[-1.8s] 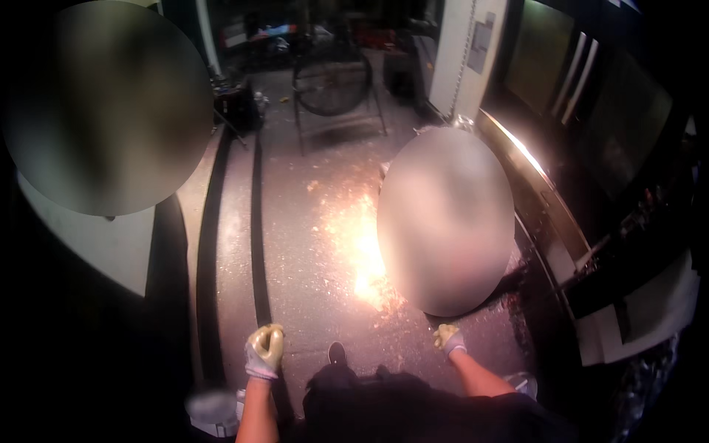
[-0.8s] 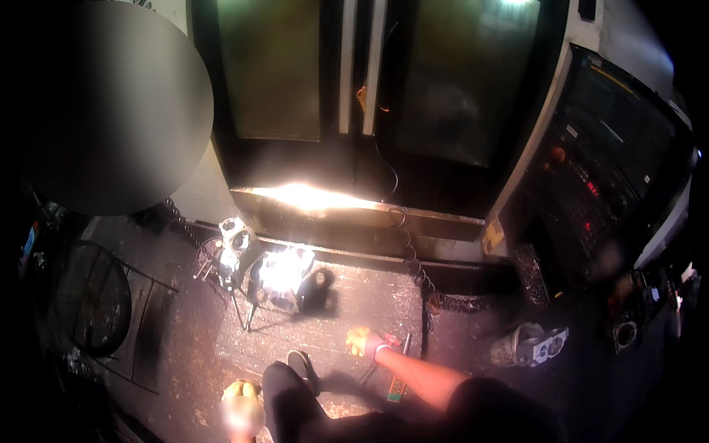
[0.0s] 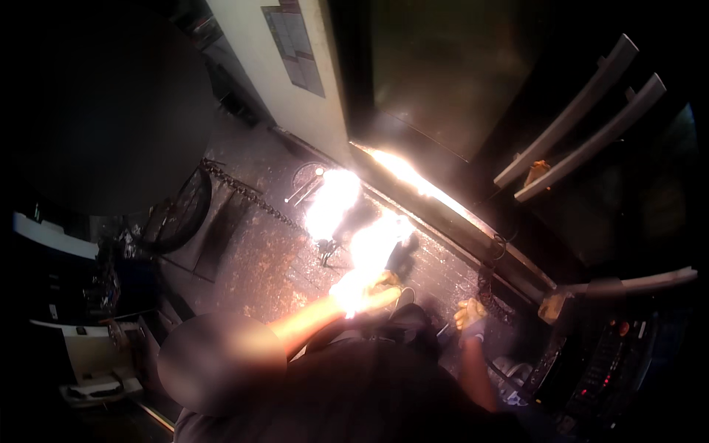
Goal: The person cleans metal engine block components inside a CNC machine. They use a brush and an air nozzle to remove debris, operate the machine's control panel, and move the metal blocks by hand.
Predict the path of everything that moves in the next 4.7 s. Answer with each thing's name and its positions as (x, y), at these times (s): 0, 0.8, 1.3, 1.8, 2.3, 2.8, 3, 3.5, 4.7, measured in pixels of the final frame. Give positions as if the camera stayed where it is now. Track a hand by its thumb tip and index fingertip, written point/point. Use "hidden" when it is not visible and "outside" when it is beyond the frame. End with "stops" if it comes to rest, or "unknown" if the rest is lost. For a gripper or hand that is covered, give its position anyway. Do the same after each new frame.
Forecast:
dark sliding machine door with window and bar handle: (454, 78) (464, 47) (448, 4) outside outside (357, 63) stops
dark sliding machine door with window and bar handle: (626, 194) (646, 177) (657, 209) (667, 236) (663, 257) (653, 258) stops
left hand: (394, 293)/(395, 280) (581, 113)/(577, 69) (539, 71)/(531, 49) (410, 11)/(406, 14) (347, 4)/(341, 16) (379, 219)/(367, 228) (285, 323)/(283, 334) (290, 394)/(299, 401) (258, 374)/(262, 379)
right hand: (477, 297)/(466, 303) (606, 108)/(630, 106) (626, 138)/(647, 136) (660, 208)/(664, 218) (669, 244)/(669, 253) (629, 257)/(640, 262) (531, 270)/(534, 270) (386, 245)/(392, 250) (315, 202)/(314, 208)

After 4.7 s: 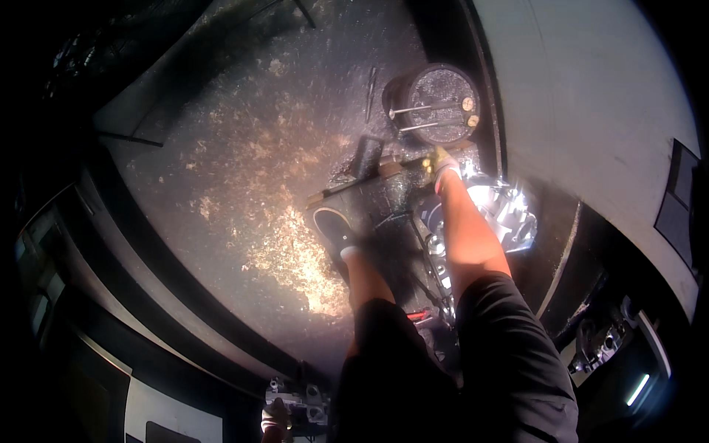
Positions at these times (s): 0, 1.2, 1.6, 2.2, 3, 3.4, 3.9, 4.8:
dial bore gauge: (435, 125) (393, 193) (309, 397) outside outside (571, 416) (610, 387) (618, 367)
left hand: (281, 400)/(289, 409) (292, 388)/(303, 395) outside outside outside (539, 438)/(556, 433) (489, 395)/(487, 387) (462, 381)/(457, 375)
right hand: (432, 147)/(423, 154) (399, 179)/(392, 183) (299, 395)/(302, 400) outside (522, 430)/(513, 432) (577, 415)/(576, 411) (613, 383)/(613, 380) (622, 366)/(618, 359)

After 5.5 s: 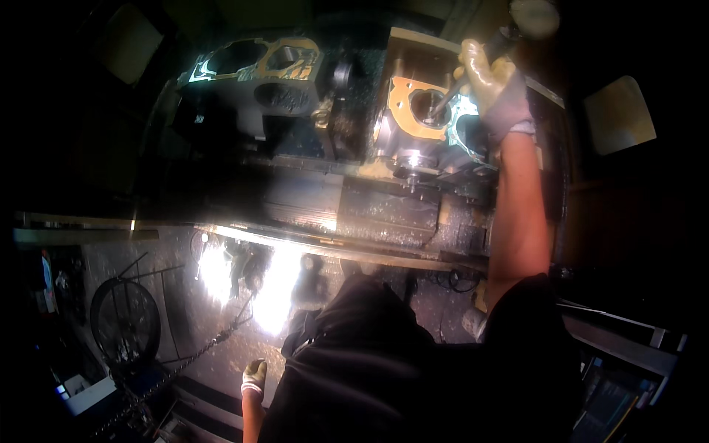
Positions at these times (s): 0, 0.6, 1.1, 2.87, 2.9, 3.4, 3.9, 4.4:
dial bore gauge: (481, 64) (480, 67) (481, 63) (194, 386) (193, 381) (214, 303) (223, 267) (223, 246)
left hand: (265, 365)/(264, 363) (266, 364)/(265, 361) (265, 362)/(264, 360) (354, 425)/(357, 423) (356, 425)/(360, 423) (304, 442)/(308, 441) (277, 429)/(282, 429) (279, 429)/(284, 431)
right hand: (464, 48)/(466, 71) (466, 53)/(467, 72) (466, 51)/(467, 72) (195, 387)/(195, 379) (194, 381)/(195, 375) (226, 303)/(226, 299) (228, 263)/(229, 261) (227, 244)/(229, 241)

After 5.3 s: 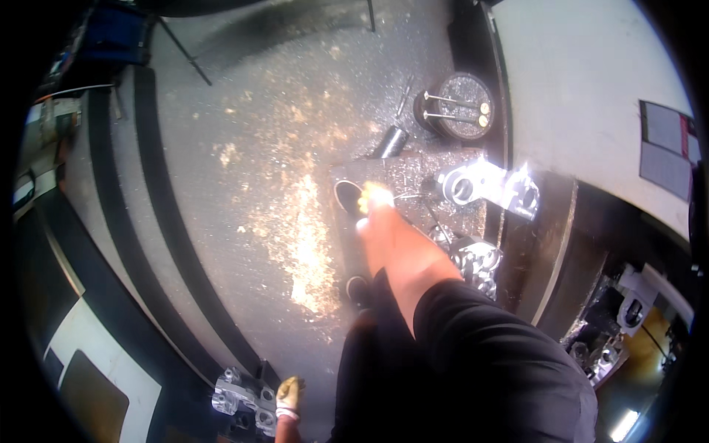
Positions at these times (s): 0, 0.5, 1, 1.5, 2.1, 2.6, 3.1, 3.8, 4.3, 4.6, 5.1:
left hand: (295, 380)/(298, 380) (296, 386)/(291, 380) (355, 354)/(352, 343) (497, 359)/(496, 351) (537, 373)/(540, 368) (544, 336)/(543, 333) (557, 287)/(556, 280) (554, 306)/(552, 301) (554, 311)/(550, 307) (534, 308)/(530, 305) (510, 326)/(507, 320)
right hand: (368, 180)/(365, 186) (364, 362)/(366, 346) (489, 377)/(486, 374) (446, 390)/(443, 389) outside/(471, 440) outside outside outside/(485, 439) (475, 442)/(478, 433) (465, 438)/(469, 429) (455, 440)/(460, 433)

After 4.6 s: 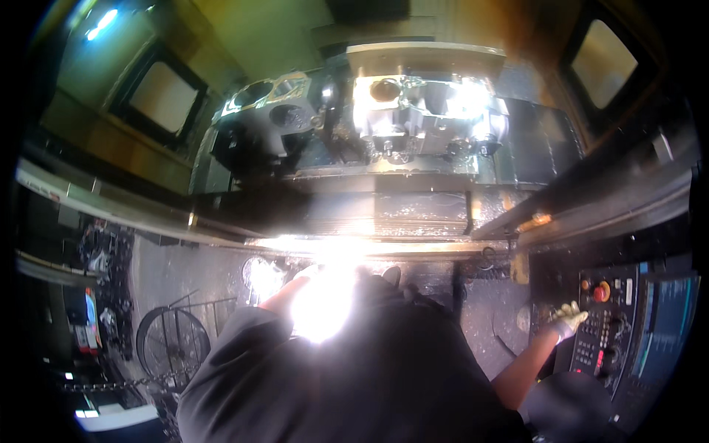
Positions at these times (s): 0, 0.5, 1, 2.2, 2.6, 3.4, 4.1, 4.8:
left hand: (325, 266)/(329, 266) (355, 282)/(353, 283) (374, 270)/(371, 268) (424, 261)/(418, 257) (397, 264)/(390, 265) (347, 335)/(342, 332) (355, 343)/(350, 339) (457, 274)/(450, 268)
right hand: (586, 315)/(575, 303) (598, 319)/(589, 307) (632, 338)/(637, 316) (628, 341)/(622, 331) (588, 357)/(579, 352) (570, 320)/(568, 323) (566, 327)/(568, 325) (506, 262)/(504, 259)

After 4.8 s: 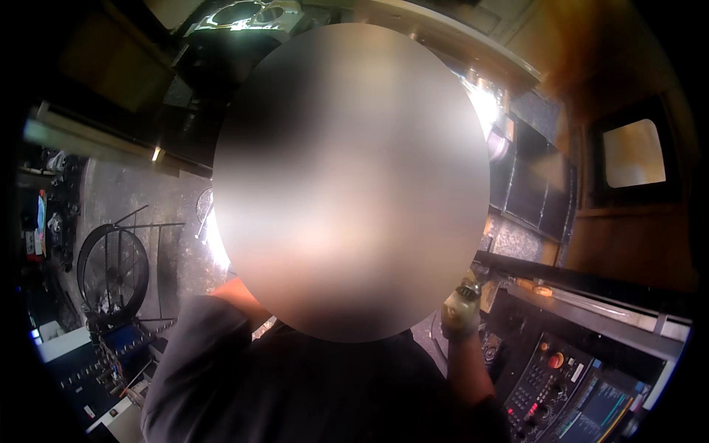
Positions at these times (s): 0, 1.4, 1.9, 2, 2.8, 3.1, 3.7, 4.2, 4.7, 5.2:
long metal wrench: (469, 291) (414, 172) (423, 158) (427, 150) (543, 212) (522, 203) (515, 221) (515, 192) (501, 177) (466, 144)
left hand: (385, 273)/(380, 261) (281, 269)/(280, 271) (282, 303)/(280, 306) (285, 303)/(283, 307) (300, 192)/(296, 185) (361, 108)/(358, 78) (402, 99)/(409, 85) (401, 100)/(410, 82) (402, 105)/(410, 83) (402, 105)/(407, 79)
right hand: (443, 290)/(442, 286) (408, 190)/(411, 197) (435, 185)/(440, 192) (448, 177)/(451, 181) (564, 241)/(567, 242) (548, 221)/(550, 226) (529, 242)/(535, 248) (533, 205)/(543, 207) (521, 185)/(531, 191) (484, 152)/(485, 153)

